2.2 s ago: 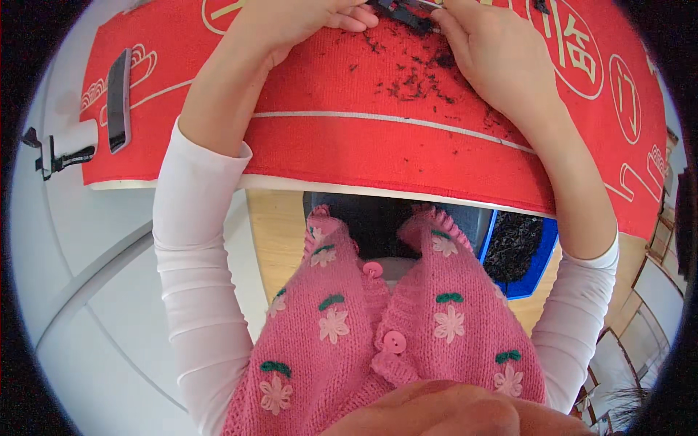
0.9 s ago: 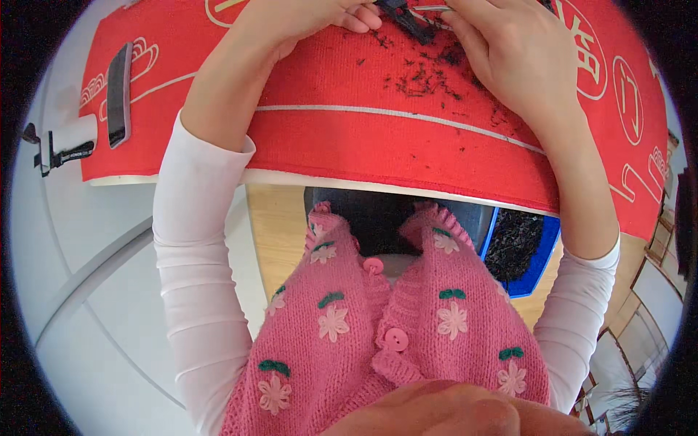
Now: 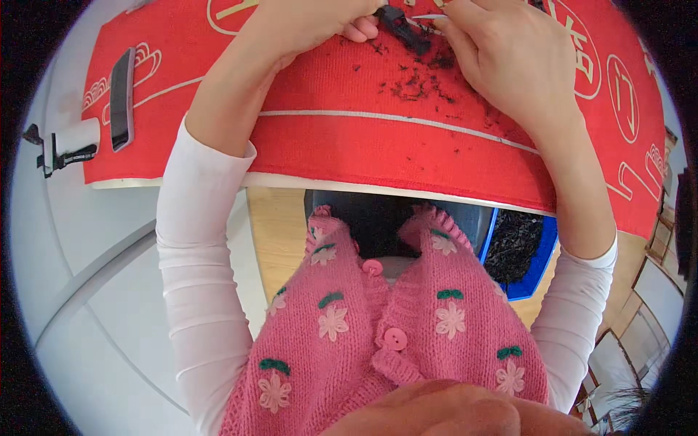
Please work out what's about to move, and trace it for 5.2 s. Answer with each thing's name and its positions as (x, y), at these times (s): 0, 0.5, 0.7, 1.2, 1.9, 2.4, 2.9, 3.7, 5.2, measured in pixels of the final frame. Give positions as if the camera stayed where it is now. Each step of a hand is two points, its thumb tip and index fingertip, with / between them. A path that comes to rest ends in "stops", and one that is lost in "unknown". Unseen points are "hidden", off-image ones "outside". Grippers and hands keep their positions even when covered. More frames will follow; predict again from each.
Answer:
black plastic clip: (402, 31) (404, 25) (418, 8) (426, 1) (422, 7) (426, 4) outside outside outside
silver utility knife: (436, 17) (452, 8) outside outside (549, 9) outside outside outside outside
left hand: (381, 5)/(389, 14) outside/(392, 7) outside outside outside outside outside outside outside
right hand: (464, 20)/(484, 37) (484, 13)/(501, 31) (471, 9)/(473, 22) (455, 11)/outside outside outside outside outside outside

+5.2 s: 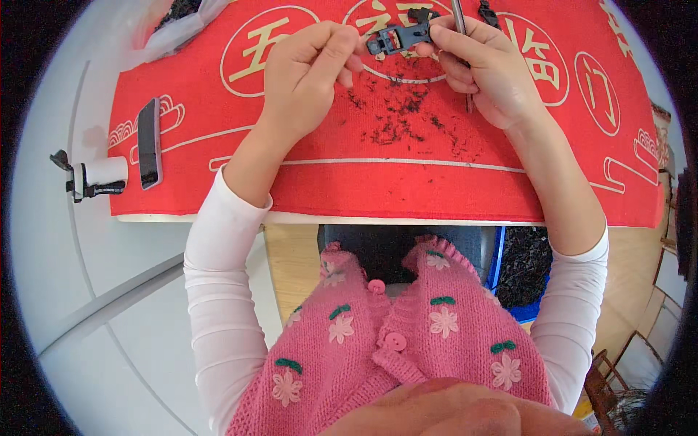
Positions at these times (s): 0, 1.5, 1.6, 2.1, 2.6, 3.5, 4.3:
black plastic clip: (398, 39) (392, 40) (395, 41) (389, 41) (386, 45) (374, 62) (376, 65)
silver utility knife: (460, 28) (458, 30) (457, 31) (456, 32) (463, 36) (420, 33) (404, 61)
left hand: (349, 35)/(366, 50) (372, 62)/(385, 24) (372, 63)/(386, 26) (371, 67)/(382, 33) (367, 53)/(376, 25) (350, 64)/(357, 42) (353, 56)/(366, 44)
right hand: (430, 28)/(419, 29) (425, 39)/(416, 31) (423, 41)/(415, 33) (424, 42)/(412, 32) (423, 56)/(413, 42) (421, 49)/(413, 37) (421, 64)/(407, 55)

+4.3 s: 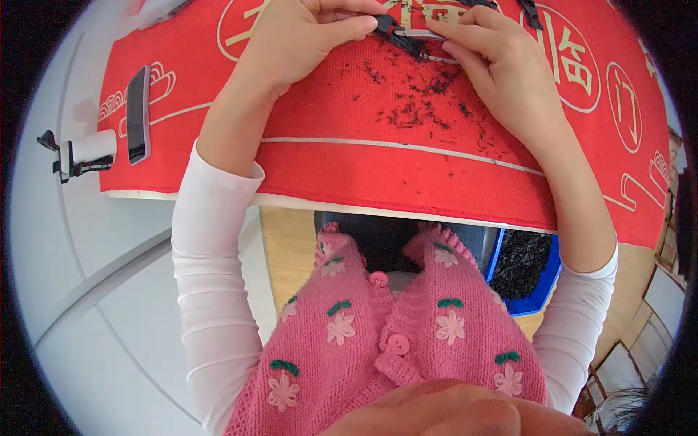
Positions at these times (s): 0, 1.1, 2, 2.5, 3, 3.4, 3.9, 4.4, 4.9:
black plastic clip: (397, 36) (395, 34) (394, 37) (393, 37) (422, 45) (429, 41) (427, 24) (393, 26) hidden
silver utility knife: (431, 35) (425, 27) (427, 28) (425, 26) (480, 1) outside (481, 0) outside outside
left hand: (371, 24)/(388, 11) (369, 23)/(385, 13) (367, 23)/(386, 14) (366, 24)/(385, 16) (388, 30)/(408, 14) (393, 30)/(414, 8) (385, 32)/(401, 5) (375, 31)/(387, 3) unknown
right hand: (450, 42)/(434, 29) (445, 39)/(432, 27) (445, 33)/(432, 21) (448, 31)/(435, 17) (497, 19)/(485, 4) (498, 16)/(490, 9) (499, 15)/(489, 14) (494, 8)/outside outside

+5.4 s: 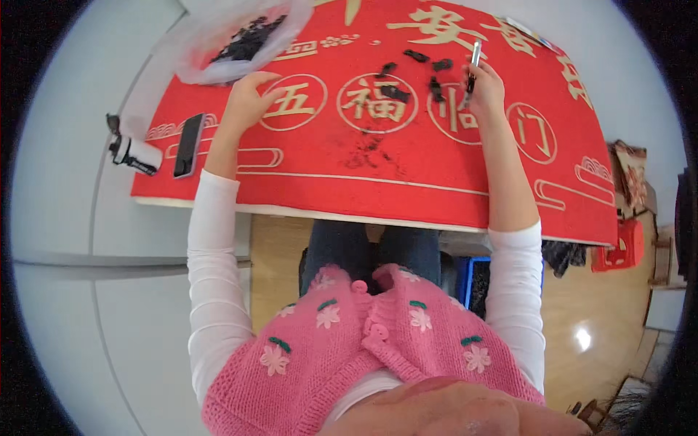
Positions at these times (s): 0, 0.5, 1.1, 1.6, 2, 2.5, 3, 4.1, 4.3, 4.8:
silver utility knife: (474, 65) (494, 79) (500, 80) (479, 47) (505, 85) (499, 82) (524, 82) (402, 117) (394, 132) (424, 114)
black plastic clip: (394, 94) (394, 94) (394, 94) (401, 94) (406, 95) (364, 73) (302, 112) (353, 123) (359, 124) (375, 139)
left hand: (282, 89)/(277, 76) (394, 59)/(389, 55) (497, 211)/(495, 208) (427, 78)/(427, 76) (398, 80)/(399, 72) (362, 86)/(368, 74) (304, 110)/(315, 103) (354, 119)/(361, 104) (360, 121)/(363, 107) (379, 135)/(381, 127)
right hand: (469, 66)/(462, 64) (500, 72)/(495, 66) (496, 74)/(493, 69) (477, 47)/(469, 45) (513, 71)/(504, 73) (516, 72)/(511, 77) (534, 73)/(532, 77) (409, 115)/(411, 121) (400, 128)/(406, 132) (425, 119)/(423, 117)

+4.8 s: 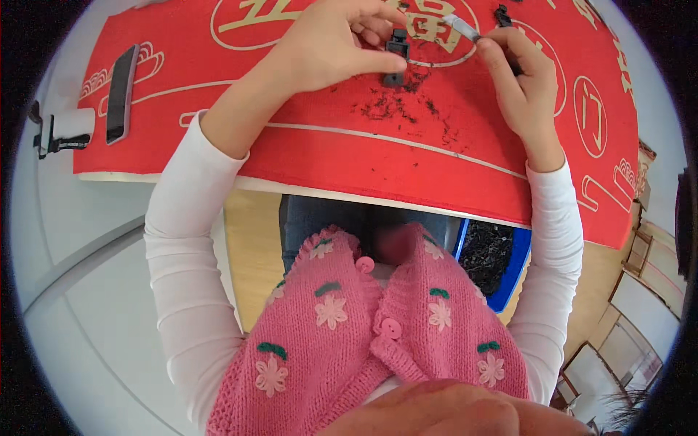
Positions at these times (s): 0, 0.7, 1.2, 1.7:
silver utility knife: (476, 37) (453, 54) (443, 62) (442, 65)
black plastic clip: (396, 58) (380, 51) stops
left hand: (400, 52)/(401, 42) (373, 50)/(390, 25) (381, 54)/(382, 49) (382, 59)/(384, 56)
right hand: (479, 45)/(473, 41) (463, 54)/(462, 55) (451, 64)/(451, 56) (448, 70)/(448, 60)

